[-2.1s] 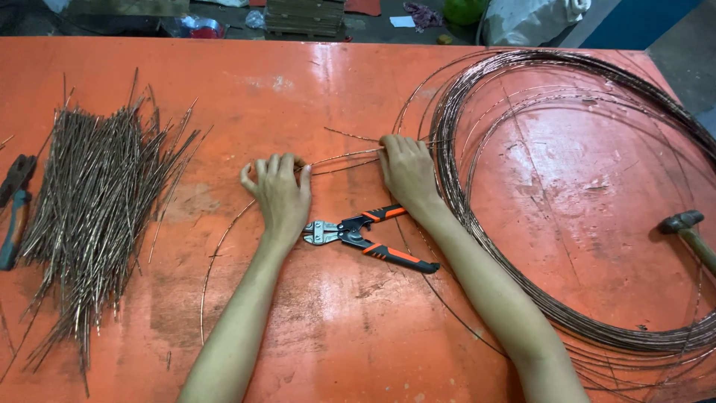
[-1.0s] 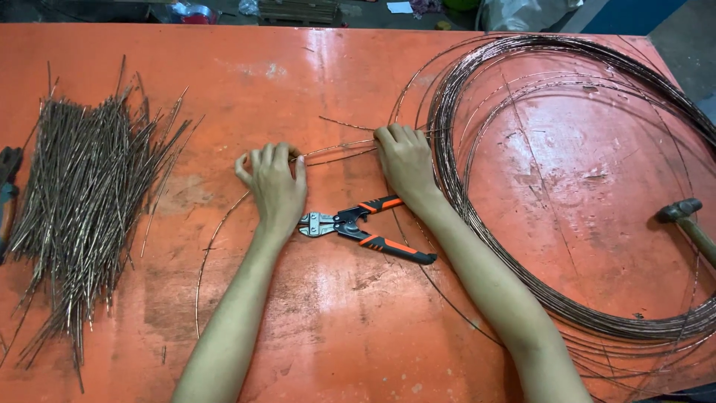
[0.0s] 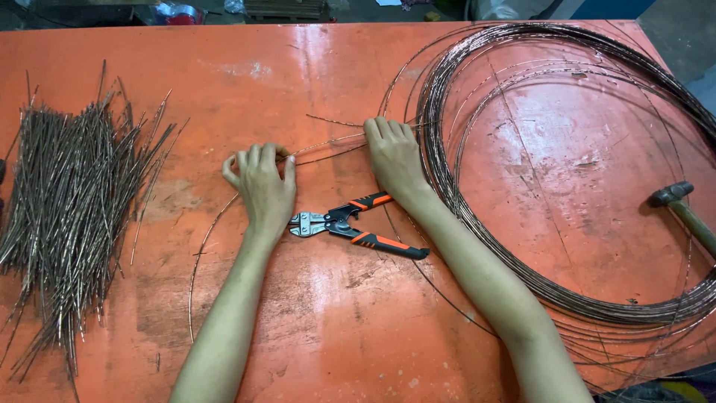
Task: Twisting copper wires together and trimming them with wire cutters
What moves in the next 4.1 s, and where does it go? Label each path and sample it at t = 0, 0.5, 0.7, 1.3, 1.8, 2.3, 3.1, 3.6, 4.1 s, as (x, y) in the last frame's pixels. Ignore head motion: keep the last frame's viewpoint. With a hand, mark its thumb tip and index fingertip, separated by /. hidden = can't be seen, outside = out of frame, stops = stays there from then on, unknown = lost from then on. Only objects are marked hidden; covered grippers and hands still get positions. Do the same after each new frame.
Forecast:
right hand: (374, 135)/(370, 134) (383, 129)/(381, 125) (385, 125)/(383, 124) (387, 126)/(383, 125) (389, 125)/(385, 125) (389, 123)/(385, 125) (392, 133)/(383, 123) stops

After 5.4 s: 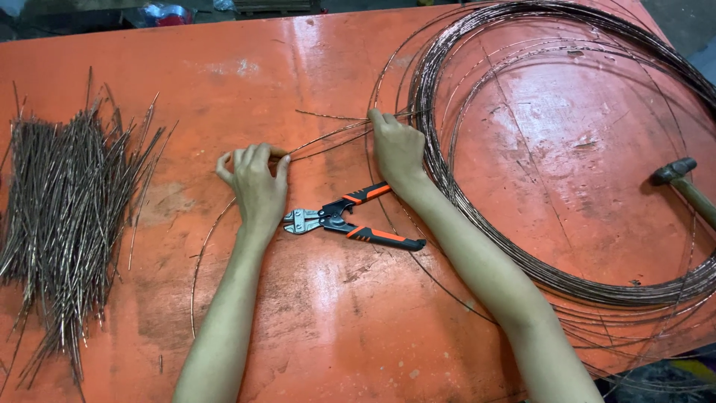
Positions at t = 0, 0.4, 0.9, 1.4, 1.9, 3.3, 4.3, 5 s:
left hand: (288, 162)/(282, 158) (287, 163)/(282, 157) (285, 162)/(281, 157) (279, 161)/(268, 164) (261, 165)/(257, 165) (271, 168)/(262, 164) (267, 172)/(262, 166) (265, 177)/(262, 167)
right hand: (383, 130)/(372, 118) (380, 131)/(371, 120) (363, 126)/(369, 121) (361, 125)/(372, 120) (362, 122)/(375, 118) (364, 129)/(364, 122) (365, 126)/(362, 121) (382, 251)/(386, 178)

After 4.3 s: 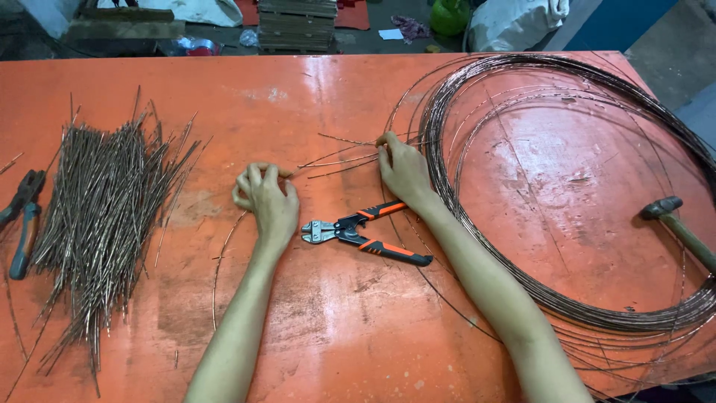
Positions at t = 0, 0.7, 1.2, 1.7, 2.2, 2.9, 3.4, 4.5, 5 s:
orange and black wire cutters: (351, 231) (354, 229) (354, 228) (350, 223) (354, 199) (342, 195) stops
right hand: (380, 150)/(378, 146) (392, 264)/(397, 198) (393, 261)/(383, 203) (379, 250)/(390, 220) (364, 240)/(369, 244) (350, 232)/(352, 228) (350, 231)/(354, 228) (343, 224)/(350, 229) (345, 223)/(350, 227)

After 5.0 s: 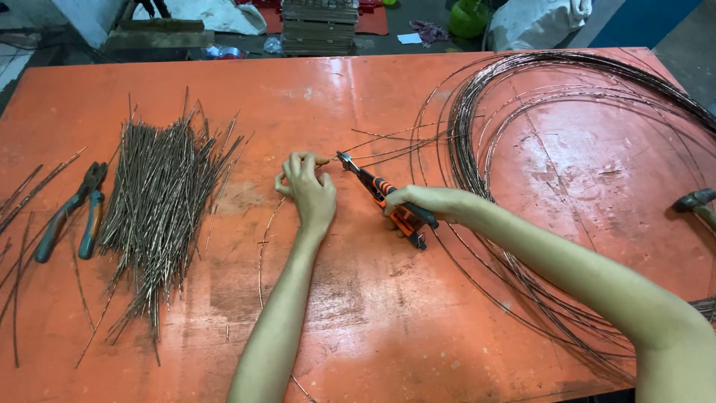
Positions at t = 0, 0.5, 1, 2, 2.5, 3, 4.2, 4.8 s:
orange and black wire cutters: (375, 186) (379, 185) (376, 188) (374, 190) (381, 196) (383, 200) (389, 204) (402, 204)
left hand: (323, 183)/(326, 169) (324, 183)/(327, 170) (324, 183)/(327, 169) (323, 185)/(328, 167) (321, 179)/(333, 167) (325, 182)/(335, 170) (327, 182)/(329, 171) (348, 183)/(353, 178)
right hand: (382, 211)/(384, 217) (385, 210)/(386, 217) (387, 215)/(387, 219) (386, 224)/(382, 221) (390, 231)/(385, 219) (397, 230)/(399, 222) (383, 221)/(416, 198) (355, 185)/(358, 170)

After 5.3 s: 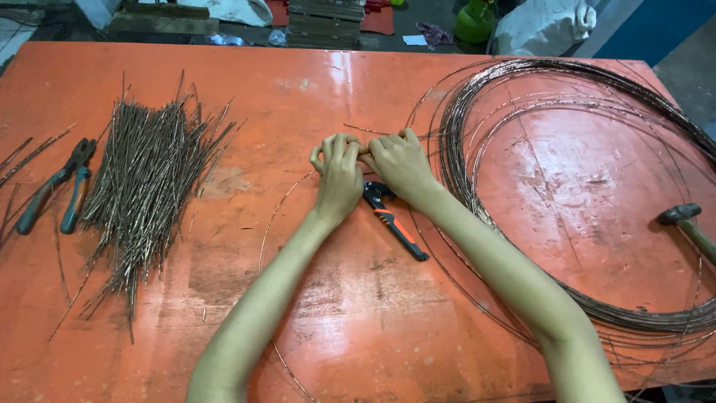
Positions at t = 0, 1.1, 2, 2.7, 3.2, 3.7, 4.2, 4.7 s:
long copper wire strands: (367, 149) (357, 145) (349, 151) (356, 146) (347, 140) (349, 138) (350, 137) (346, 142)
left hand: (352, 166)/(363, 156) (316, 154)/(311, 147) (314, 160)/(308, 158) (325, 159)/(324, 156) (313, 162)/(318, 152) (314, 164)/(320, 153) (320, 162)/(323, 153) (320, 160)/(321, 156)
right hand: (363, 154)/(377, 151) (418, 139)/(424, 151) (415, 170)/(425, 182) (411, 132)/(423, 107) (382, 151)/(382, 144) (392, 150)/(383, 139) (384, 123)/(381, 123) (373, 130)/(375, 131)

